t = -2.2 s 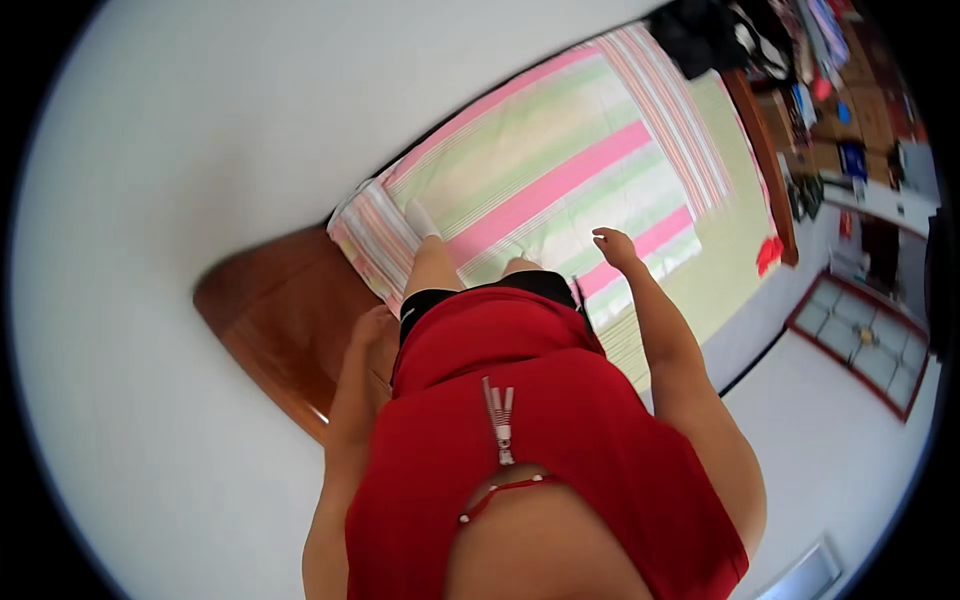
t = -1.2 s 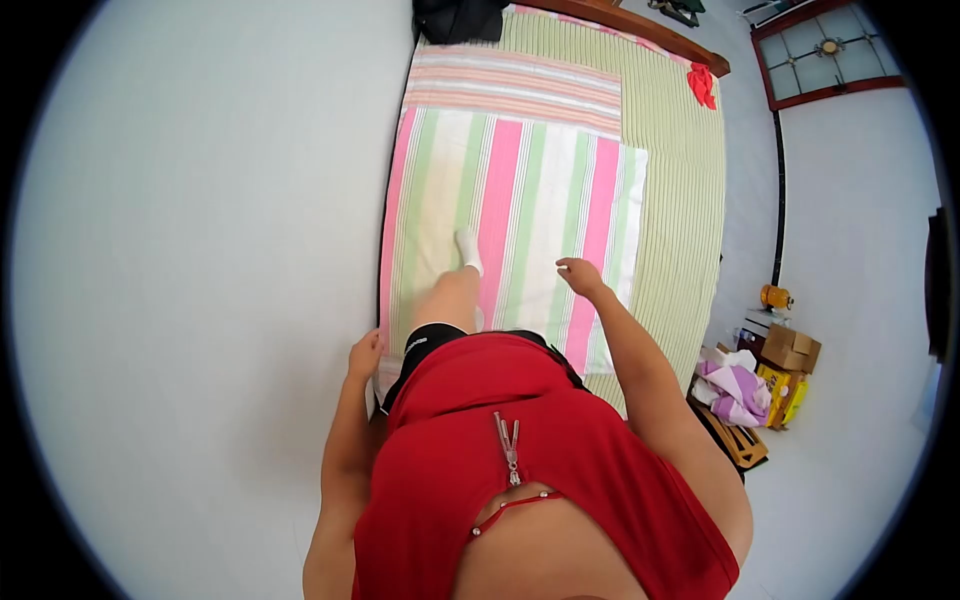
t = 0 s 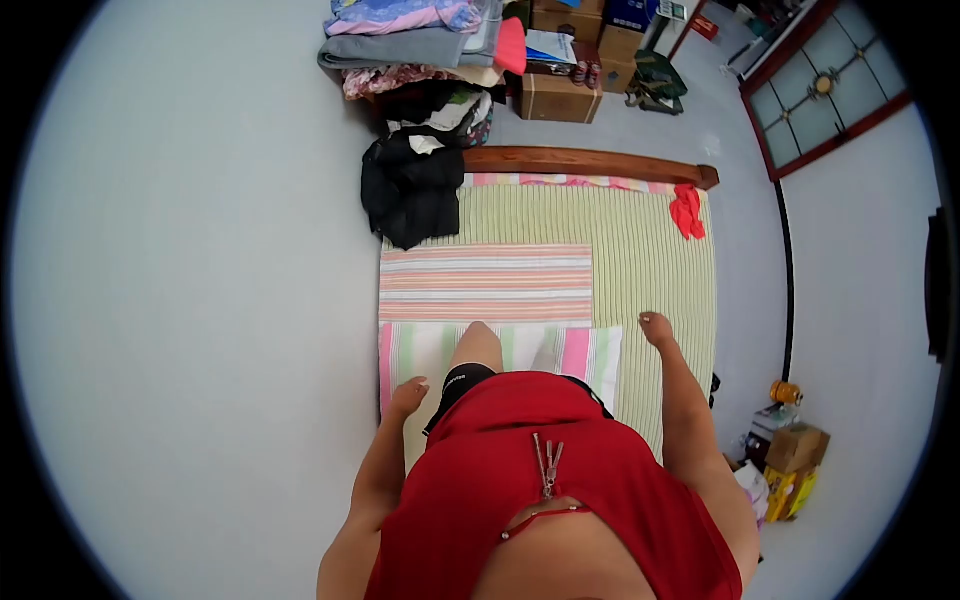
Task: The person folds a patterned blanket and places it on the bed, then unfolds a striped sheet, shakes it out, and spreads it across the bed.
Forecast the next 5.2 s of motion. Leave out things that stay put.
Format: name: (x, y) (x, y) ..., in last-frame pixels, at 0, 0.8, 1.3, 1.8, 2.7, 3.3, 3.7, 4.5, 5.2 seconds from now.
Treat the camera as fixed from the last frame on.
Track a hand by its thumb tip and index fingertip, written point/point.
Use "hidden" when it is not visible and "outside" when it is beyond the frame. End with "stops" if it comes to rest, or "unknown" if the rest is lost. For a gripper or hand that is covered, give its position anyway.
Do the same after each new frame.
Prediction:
blue patterned blanket: (405, 15) (405, 15) outside outside outside (404, 39) (400, 23) (371, 7) (344, 84)
left hand: (428, 388)/(424, 381) (370, 231)/(369, 227) (385, 238)/(383, 243) (410, 107)/(406, 109) (401, 15)/(404, 21) (417, 80)/(420, 87) (395, 53)/(397, 56) (339, 0)/(328, 3) (209, 55)/(204, 73)
right hand: (639, 321)/(640, 316) (494, 93)/(498, 101) outside outside (439, 37)/(437, 34) (439, 24)/(423, 4) (437, 25)/(423, 5) outside outside

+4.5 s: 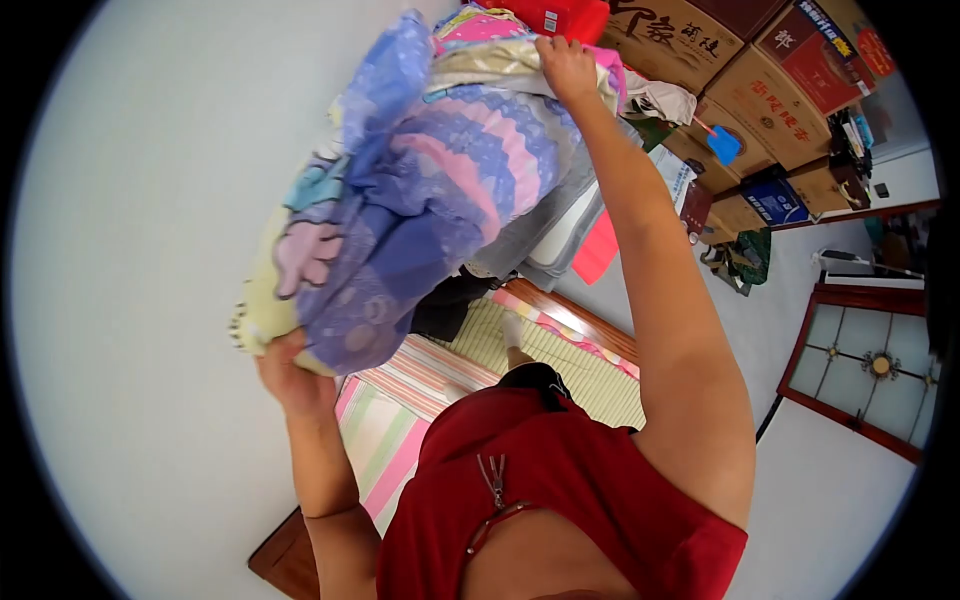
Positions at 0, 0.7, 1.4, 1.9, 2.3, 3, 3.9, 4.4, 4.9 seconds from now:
blue patterned blanket: (398, 202) (348, 260) (313, 377) (281, 459) (298, 521) (310, 518) (338, 552) (347, 542) (321, 523)
pink floral and cream bedding: (518, 52) (521, 53) (473, 125) (461, 115) (417, 192) stops
left hand: (288, 337)/(276, 286) (143, 463)/(142, 438) (163, 556)/(156, 542) (213, 526)/(212, 516) (244, 530)/(244, 525) (258, 582)/(256, 573) (285, 567)/(285, 555) (294, 566)/(293, 555) (314, 533)/(288, 562)
right hand: (548, 54)/(548, 49) outside (504, 106)/(496, 82) (486, 107)/(484, 81) (365, 317)/(332, 295) (290, 495)/(273, 481) (345, 536)/(315, 519) (312, 534)/(301, 523) (290, 540)/(283, 541)

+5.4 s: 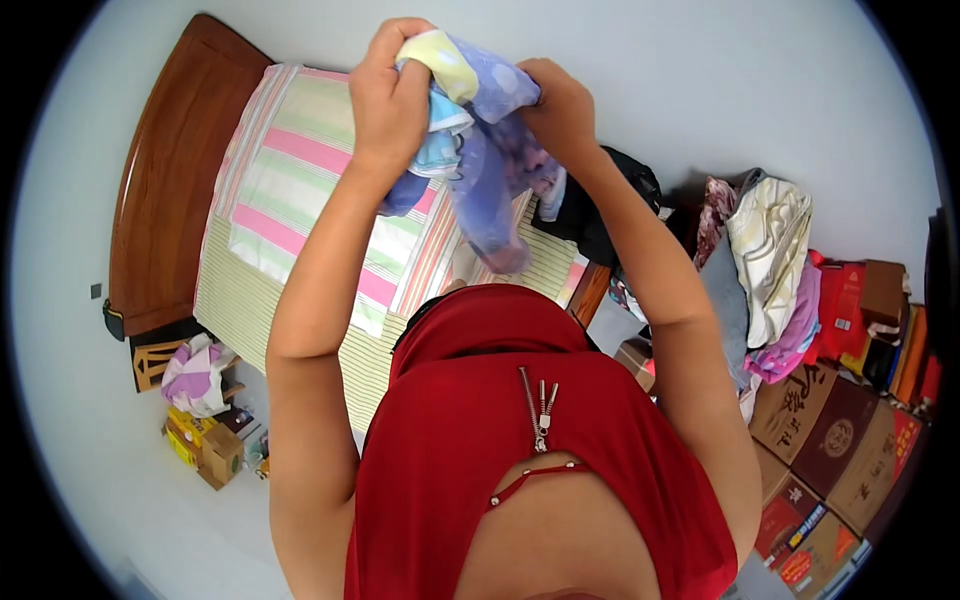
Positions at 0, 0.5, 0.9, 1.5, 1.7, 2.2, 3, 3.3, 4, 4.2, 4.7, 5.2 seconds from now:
blue patterned blanket: (473, 142) (375, 133) (339, 168) (267, 175) (334, 179) (449, 225) (449, 299) (421, 327) (491, 246) (512, 246) (422, 221) (284, 164)
left hand: (415, 53)/(432, 36) (169, 26)/outside (109, 78)/(124, 30) unknown
right hand: (521, 91)/(521, 74) (563, 127)/(561, 126) (517, 177)/(511, 118) (452, 178)/(452, 158) (588, 63)/(595, 49) (652, 251)/(655, 239) (716, 275)/(707, 256) (623, 257)/(604, 240) (538, 195)/(517, 169) (528, 195)/(509, 166) (463, 150)/(443, 122) (280, 95)/(274, 79)

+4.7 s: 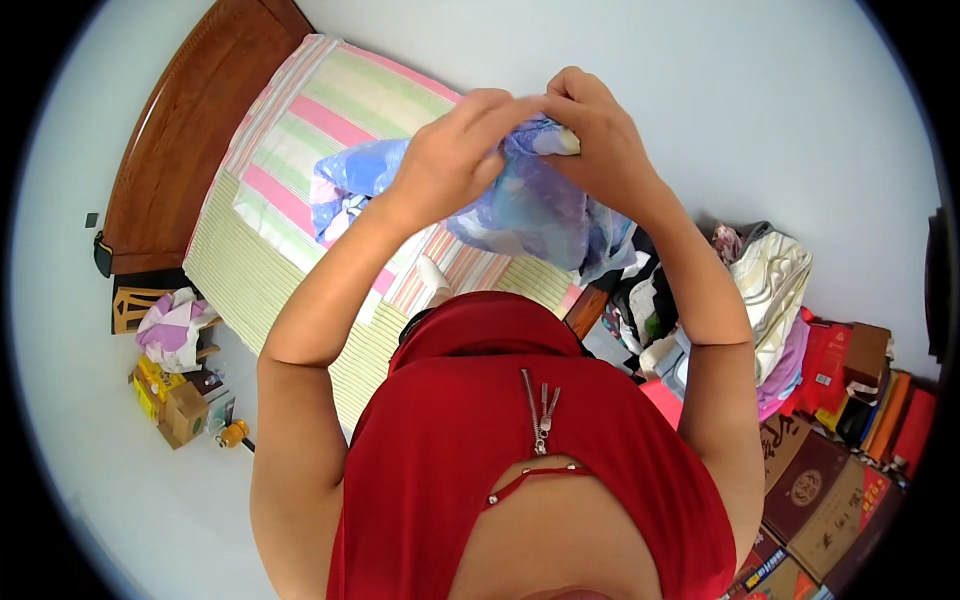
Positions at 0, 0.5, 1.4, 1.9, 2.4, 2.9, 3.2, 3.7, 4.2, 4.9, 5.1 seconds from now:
blue patterned blanket: (502, 195) (345, 116) (250, 92) (245, 99) (237, 109) (243, 113) (251, 117) (271, 146) (259, 171) (247, 143) (247, 123)
left hand: (486, 154)/(524, 100) (254, 148)/(254, 141) (199, 141)/(198, 145) (227, 138)/(226, 138) (228, 160)/(225, 161) (232, 167)/(228, 168) (235, 170)/(233, 172) (252, 184)/(248, 187) (251, 215)/(249, 218) (217, 191)/(215, 196) (213, 172)/(209, 177)
right hand: (553, 140)/(545, 110) (371, 44)/(369, 27) (289, 32)/(296, 33) (257, 37)/(255, 45) (243, 43)/(242, 53) (254, 54)/(254, 63) (259, 58)/(258, 66) (260, 93)/(260, 101) (239, 129)/(238, 134) (224, 93)/(221, 98) (229, 63)/(227, 69)

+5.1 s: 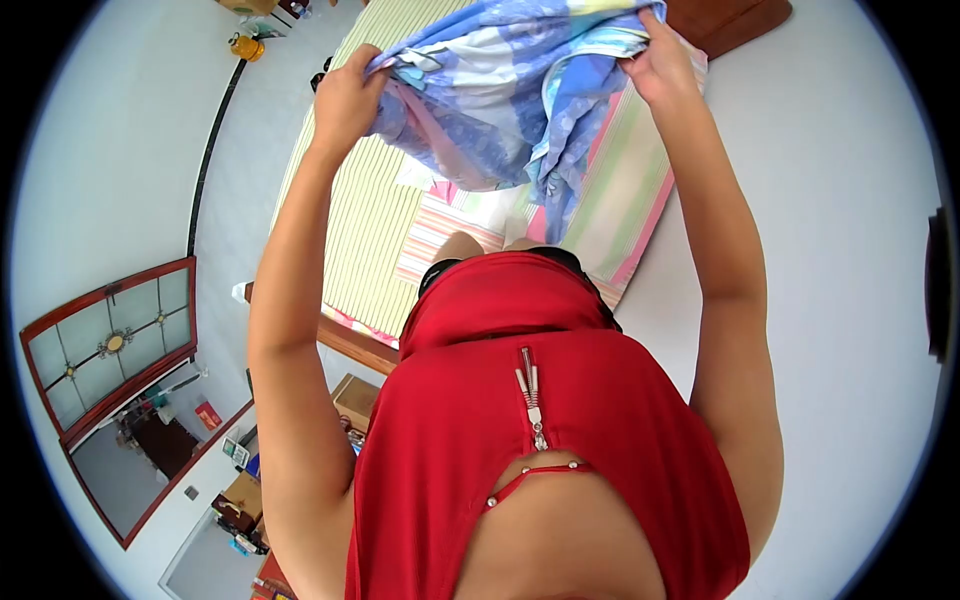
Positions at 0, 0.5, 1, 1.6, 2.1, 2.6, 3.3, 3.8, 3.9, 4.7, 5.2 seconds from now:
blue patterned blanket: (502, 93) (527, 81) (589, 89) (536, 124) (522, 70) (457, 88) (426, 191) (396, 186) (386, 190) (360, 251) (394, 239)
left hand: (384, 67)/(379, 60) (363, 97)/(360, 85) (344, 78)/(349, 60) (417, 157)/(432, 135) (456, 199)/(448, 166) (250, 86)/(261, 78) (404, 137)/(421, 147) (378, 119)/(417, 115) (343, 117)/(391, 117) (277, 122)/(322, 154) (351, 229)/(352, 198)
right hand: (644, 9)/(631, 3) (691, 27)/(679, 14) (793, 38)/(774, 21) (652, 40)/(651, 41) outside (638, 5)/outside (429, 163)/(393, 135) (522, 193)/(500, 175) (519, 196)/(499, 183) (395, 220)/(391, 201) (410, 207)/(405, 195)

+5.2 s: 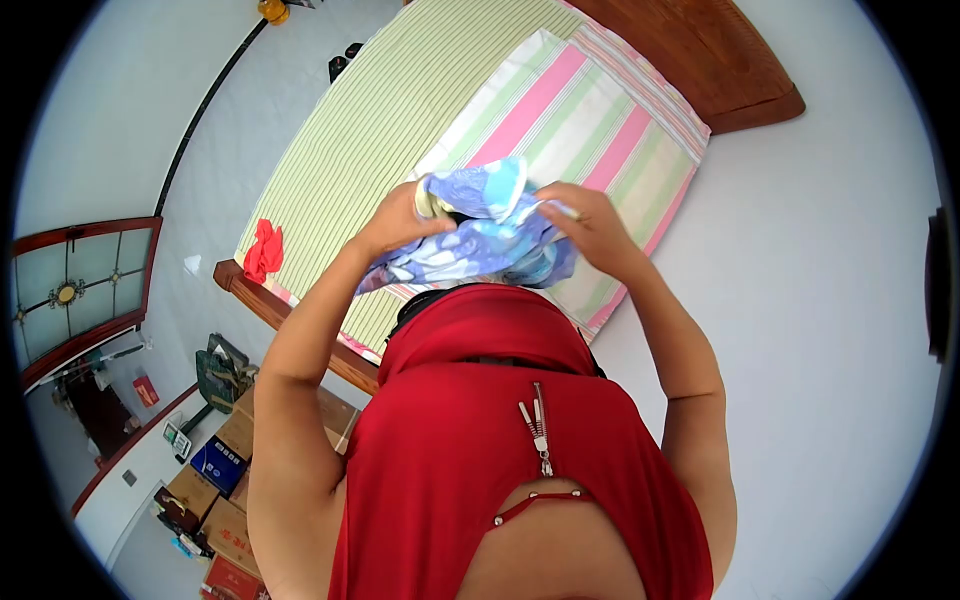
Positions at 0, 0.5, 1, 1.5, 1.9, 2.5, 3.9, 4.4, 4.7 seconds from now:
blue patterned blanket: (480, 232) (497, 187) (508, 82) (530, 209) (610, 171) (713, 75) (656, 101) stops
left hand: (446, 218)/(445, 193) (360, 138)/(367, 131) outside (441, 148)/(433, 154) (565, 55)/(562, 58) outside (619, 84)/(609, 80) (549, 33)/(540, 33) outside
right hand: (545, 212)/(538, 203) (640, 201)/(634, 188) (707, 141)/(707, 123) (642, 262)/(637, 254) (723, 194)/(721, 186) (804, 125)/(803, 118) (699, 116)/(697, 116) (678, 75)/(676, 76) (639, 2)/(635, 2)

